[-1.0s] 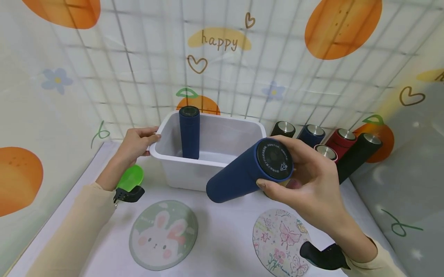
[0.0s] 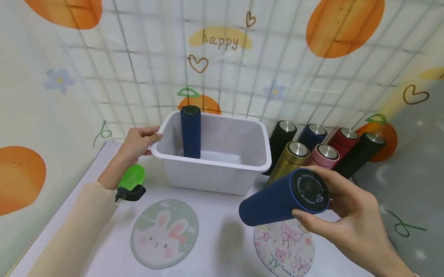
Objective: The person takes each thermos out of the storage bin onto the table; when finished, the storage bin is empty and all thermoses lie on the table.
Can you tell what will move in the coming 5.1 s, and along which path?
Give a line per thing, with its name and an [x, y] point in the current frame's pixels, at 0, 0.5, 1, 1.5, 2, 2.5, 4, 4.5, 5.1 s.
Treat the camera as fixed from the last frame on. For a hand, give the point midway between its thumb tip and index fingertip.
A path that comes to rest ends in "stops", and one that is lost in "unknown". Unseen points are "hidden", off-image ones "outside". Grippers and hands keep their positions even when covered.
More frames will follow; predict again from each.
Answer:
dark blue thermos with black top: [282, 199] [297, 207] [310, 212] [323, 216] [338, 219] [343, 209] [346, 188] [345, 178] [339, 172]
right hand: [298, 192] [311, 198] [324, 199] [334, 201] [347, 199] [358, 193] [364, 174] [361, 165] [353, 158]

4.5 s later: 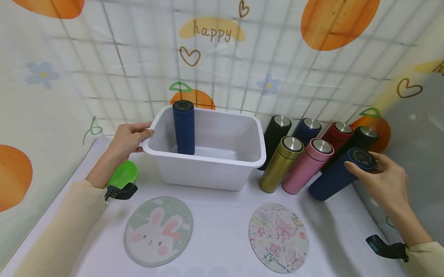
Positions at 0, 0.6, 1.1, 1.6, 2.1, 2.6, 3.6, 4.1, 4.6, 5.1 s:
dark blue thermos with black top: [342, 174] [335, 167] [334, 166] [338, 170] stops
right hand: [355, 159] [347, 153] [348, 151] [358, 149] [367, 145] [358, 143] [311, 137] [285, 134] [265, 126] [246, 118]

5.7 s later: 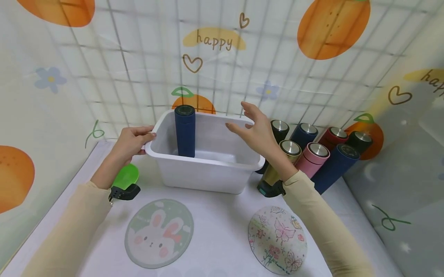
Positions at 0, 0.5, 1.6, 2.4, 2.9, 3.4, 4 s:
dark blue thermos with black top: [185, 132] [185, 132] [185, 132] [186, 132] [186, 132] [188, 130] [195, 116]
right hand: [231, 113] [212, 111] [191, 103] [183, 110] [181, 116] [184, 111] [194, 98]

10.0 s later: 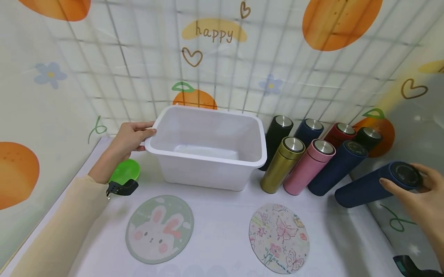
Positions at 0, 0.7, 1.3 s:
dark blue thermos with black top: [377, 185] [370, 179] [367, 175]
right hand: [398, 174] [390, 165] [382, 159]

